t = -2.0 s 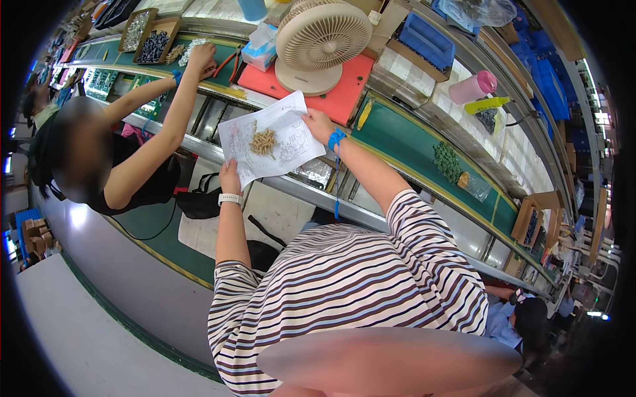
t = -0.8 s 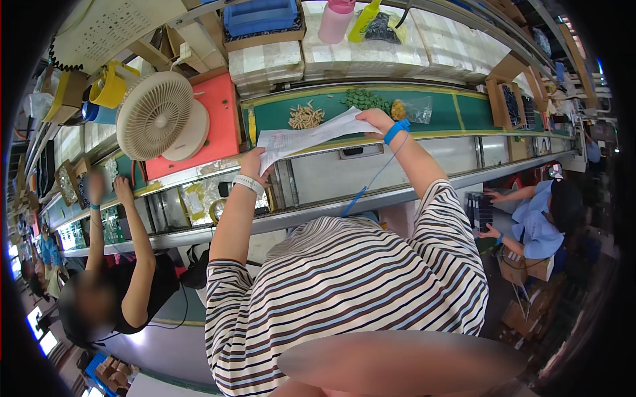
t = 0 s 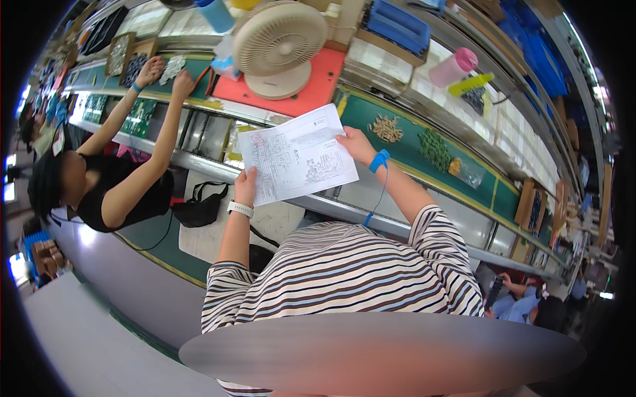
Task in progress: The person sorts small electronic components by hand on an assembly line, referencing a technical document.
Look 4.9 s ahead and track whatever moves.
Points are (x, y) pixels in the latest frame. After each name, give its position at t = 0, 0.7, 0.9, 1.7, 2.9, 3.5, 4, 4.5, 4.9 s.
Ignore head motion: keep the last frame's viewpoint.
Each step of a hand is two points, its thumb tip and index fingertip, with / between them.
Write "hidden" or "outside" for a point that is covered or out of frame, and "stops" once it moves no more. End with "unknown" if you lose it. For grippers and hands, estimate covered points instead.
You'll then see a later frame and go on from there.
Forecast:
white printed paper sheet: (298, 156) (250, 153) (246, 150) (245, 150) (240, 149) (238, 149) (237, 145) (264, 158) (352, 161)
handful of tan components: hidden hidden hidden hidden hidden (187, 123) (222, 146) (262, 172) (347, 170)
left hand: (254, 170)/(258, 166) (216, 179)/(220, 175) (212, 178)/(216, 174) (213, 179)/(215, 175) (208, 179)/(210, 174) (207, 179)/(209, 174) (206, 180)/(205, 176) (224, 181)/(225, 176) (304, 157)/(307, 153)
right hand: (338, 137)/(337, 136) (279, 125)/(277, 124) (276, 124)/(276, 122) (274, 123)/(273, 122) (268, 122)/(266, 120) (269, 121)/(268, 119) (270, 124)/(268, 121) (300, 138)/(298, 137) (391, 161)/(387, 158)

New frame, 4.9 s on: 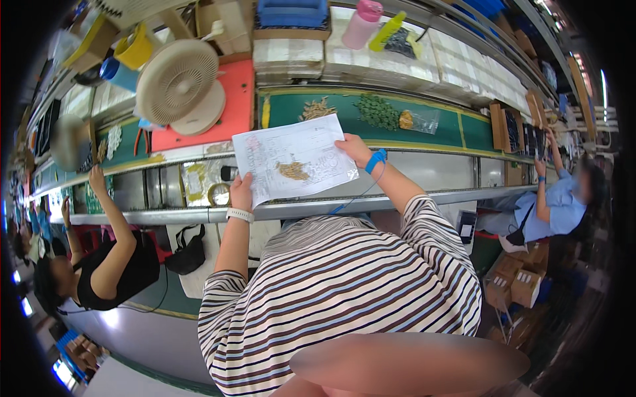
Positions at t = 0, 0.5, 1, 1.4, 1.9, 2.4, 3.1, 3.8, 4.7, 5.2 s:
white printed paper sheet: (295, 159) (325, 140) (334, 154) (317, 167) (337, 179) (332, 173) (309, 186) (308, 196) (307, 194) (300, 194)
handful of tan components: (292, 171) (321, 120) hidden hidden hidden hidden hidden hidden hidden hidden
left hand: (249, 174)/(251, 169) (277, 143)/(277, 139) (289, 164)/(291, 154) (265, 182)/(267, 175) (275, 183)/(274, 174) (290, 190)/(278, 169) (279, 193)/(280, 191) (278, 204)/(278, 200) (278, 200)/(278, 196) (273, 200)/(271, 195)
right hand: (334, 143)/(330, 141) (364, 134)/(360, 131) (377, 142)/(370, 137) (358, 142)/(350, 136) (368, 148)/(364, 145) (367, 137)/(362, 136) (342, 139)/(340, 140) (344, 146)/(339, 148) (350, 138)/(336, 141) (332, 150)/(325, 147)

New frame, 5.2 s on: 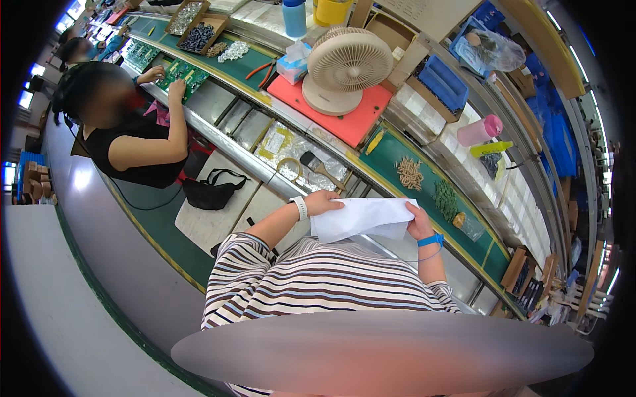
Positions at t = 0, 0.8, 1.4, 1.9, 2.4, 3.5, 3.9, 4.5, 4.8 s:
white printed paper sheet: (363, 218) (359, 219) (357, 219) (365, 217) (403, 218) (400, 226) (411, 237) (384, 232) (381, 215)
cardboard tray of silver metal parts: (186, 17) (186, 17) (186, 17) (186, 17) (186, 17) (186, 17) (184, 108) (223, 134) (288, 171)
left hand: (343, 206)/(340, 203) (298, 150)/(295, 147) (293, 143)/(292, 142) (272, 129)/(275, 128) (259, 124)/(264, 124) (184, 117)/(195, 116) (183, 136)/(193, 124) (221, 173)/(226, 159) (274, 209)/(279, 194)
right hand: (408, 203)/(403, 198) (399, 208)/(398, 198) (398, 209)/(398, 198) (410, 218)/(408, 209) (433, 231)/(430, 221) (420, 217)/(415, 207) (420, 215)/(414, 205) (413, 215)/(409, 206) (395, 173)/(395, 166)

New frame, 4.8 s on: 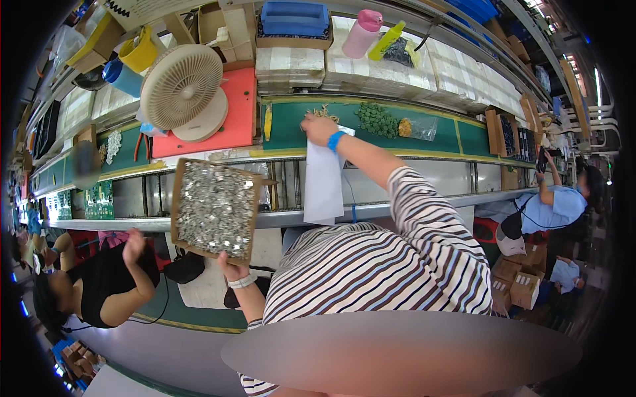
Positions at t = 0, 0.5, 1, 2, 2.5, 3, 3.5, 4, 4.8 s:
white printed paper sheet: (324, 181) (335, 173) (342, 175) (357, 173) (339, 162) (321, 211) (331, 217) (317, 222) (311, 220)
pile of tan components: (322, 114) (329, 113) (333, 115) (333, 124) stops
cardboard tray of silver metal parts: (216, 209) (276, 142) (281, 90) stops
clear bag of yellow components: (417, 128) (417, 128) (417, 128) (417, 128) (412, 128) (407, 135) (330, 175) (302, 179) (299, 188)
left hand: (224, 253)/(222, 234) (273, 187)/(275, 173) (288, 122)/(287, 113) (296, 119)/(303, 125) (315, 165)/(319, 154) (329, 172)/(330, 182) (339, 177)/(342, 185) (317, 182)/(320, 191) (307, 182)/(311, 190)
right hand: (307, 135)/(303, 127) (318, 126)/(312, 114) (324, 128)/(320, 118) (347, 129)/(348, 127) (423, 123)/(435, 123) (412, 139)/(408, 140) (339, 188)/(341, 189) (355, 124)/(351, 114) (320, 124)/(322, 111)

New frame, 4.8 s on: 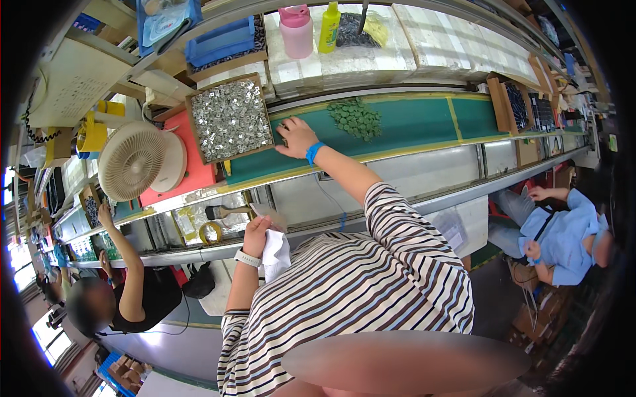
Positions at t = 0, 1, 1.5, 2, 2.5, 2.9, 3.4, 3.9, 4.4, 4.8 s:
pile of tan components: (293, 134) (382, 113) (416, 124) (410, 120) stops
clear bag of yellow components: (268, 216) (289, 198) (290, 198) (275, 209) (274, 208) (284, 206) (291, 203) (289, 208) (287, 207) (297, 201)
left hand: (268, 217)/(274, 224) (279, 206)/(281, 214) (277, 206)/(281, 215) (271, 211)/(276, 221) (272, 207)/(277, 217) (275, 212)/(279, 222) (280, 214)/(285, 222) (282, 211)/(285, 217) stops
right hand: (279, 144)/(280, 128) (375, 108)/(377, 107) (388, 107)/(395, 103) (292, 138)/(294, 119) (304, 148)/(306, 139) (305, 139)/(308, 135) (397, 99)/(398, 101) (367, 133)/(368, 130) (404, 119)/(408, 119) (369, 142)/(374, 139)

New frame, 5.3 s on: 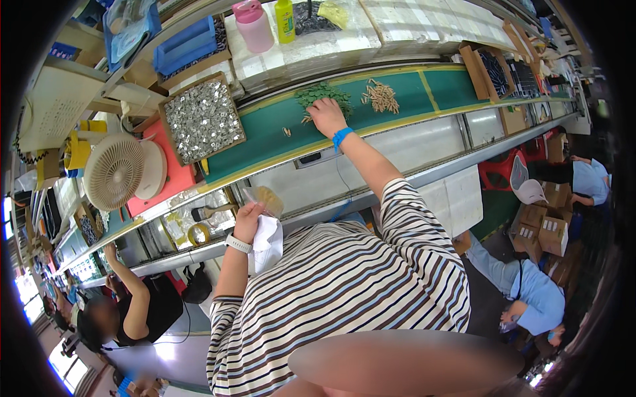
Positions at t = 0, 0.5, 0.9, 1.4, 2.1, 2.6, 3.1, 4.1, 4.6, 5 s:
white printed paper sheet: (265, 243) (267, 243) (269, 243) (268, 243) (261, 239) (262, 236) (262, 240) (245, 237) (264, 229) (259, 237)
clear bag of yellow components: (264, 201) (249, 207) (259, 203) (259, 204) (264, 189) (264, 189) (260, 195) (249, 188) (245, 190) (246, 195)
left hand: (261, 204)/(266, 211) (258, 208)/(264, 213) (259, 208)/(264, 215) (258, 208)/(262, 214) (257, 197)/(261, 206) (255, 193)/(260, 200) (254, 198)/(259, 206) (239, 190)/(245, 197) (252, 188)/(261, 192) (247, 201)/(255, 207)
right hand: (316, 113)/(312, 110) (301, 124)/(305, 118) (286, 131)/(287, 127) (288, 125)/(288, 121) (380, 85)/(382, 84) (291, 135)/(292, 128) (311, 121)/(308, 119) (291, 115)/(294, 103) (252, 194)/(251, 189) (254, 206)/(258, 207)

